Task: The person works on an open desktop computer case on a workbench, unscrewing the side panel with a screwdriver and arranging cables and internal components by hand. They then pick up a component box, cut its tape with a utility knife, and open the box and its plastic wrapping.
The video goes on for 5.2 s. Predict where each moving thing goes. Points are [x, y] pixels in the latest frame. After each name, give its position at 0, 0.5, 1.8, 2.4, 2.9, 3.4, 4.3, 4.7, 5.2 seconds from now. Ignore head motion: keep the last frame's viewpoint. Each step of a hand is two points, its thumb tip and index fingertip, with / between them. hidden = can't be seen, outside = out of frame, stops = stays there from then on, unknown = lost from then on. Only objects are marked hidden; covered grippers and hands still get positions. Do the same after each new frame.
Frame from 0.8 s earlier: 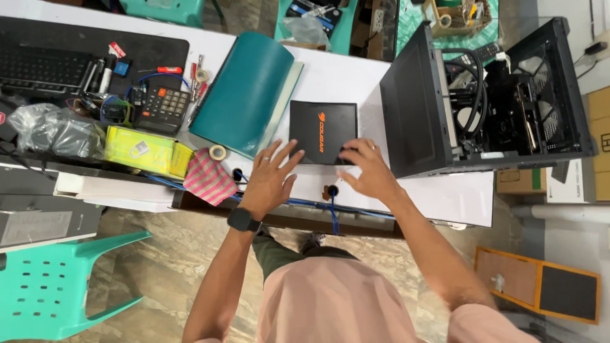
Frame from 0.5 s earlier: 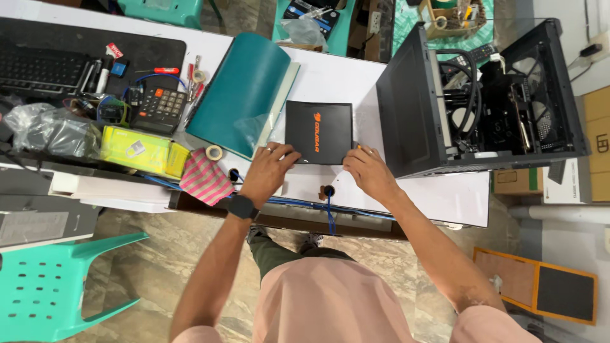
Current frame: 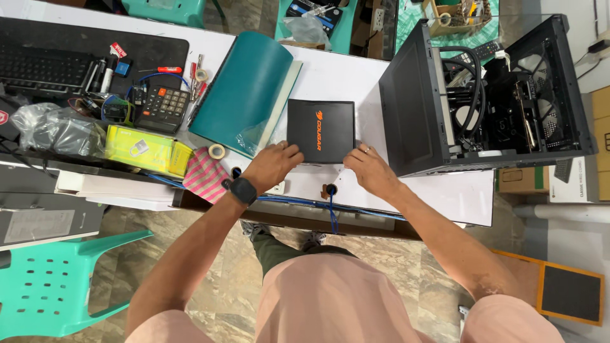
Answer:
black and orange Cougar Atlas box: [321, 131] [320, 133] [321, 126] [322, 113] [327, 101] [327, 107] [326, 118] [326, 127] [322, 128]
clear plastic wrapping: hidden hidden hidden [348, 119] [328, 137] [324, 148] [325, 111] [329, 118] [316, 117]
left hand: [290, 165]/[295, 160] [285, 173]/[292, 168] [330, 162]/[334, 135] [332, 120]/[335, 98] [343, 92]/[339, 74] [335, 124]/[325, 99] [272, 103]/[293, 107] [301, 128]/[291, 119] [300, 127]/[290, 131]
right hand: [352, 166]/[346, 165] [345, 167]/[352, 153] [350, 165]/[352, 138] [346, 130]/[355, 130] [329, 154]/[332, 143] [364, 104]/[360, 105] [350, 138]/[351, 109] [362, 124]/[354, 123] [326, 116]/[357, 104]

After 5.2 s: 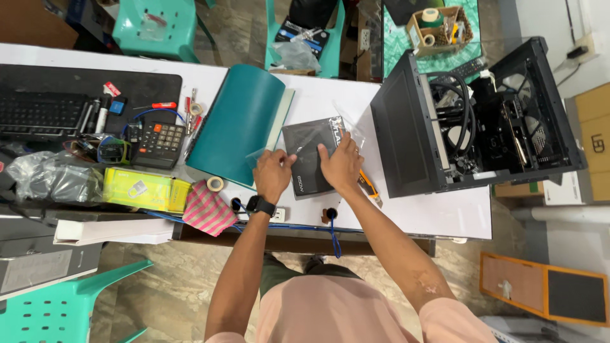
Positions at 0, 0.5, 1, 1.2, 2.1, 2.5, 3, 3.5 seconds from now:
black and orange Cougar Atlas box: [316, 156] [317, 157] [317, 172] [317, 176] [311, 156] [305, 157] stops
clear plastic wrapping: [310, 146] [312, 133] [314, 131] [343, 130] [283, 109] [285, 134] [252, 150] [247, 168]
left hand: [294, 156]/[285, 160] [282, 120]/[278, 125] [282, 100]/[265, 80] [322, 128]/[320, 125] [278, 128]/[280, 135] [265, 134]/[255, 144] [249, 152]/[244, 136] [245, 153]/[248, 147]
right hand: [320, 144]/[349, 130] [322, 154]/[349, 137] [328, 169]/[350, 152] [332, 176]/[354, 161] [343, 141]/[338, 130] [290, 165]/[309, 108] [274, 153]/[261, 144] [258, 181]/[253, 162]

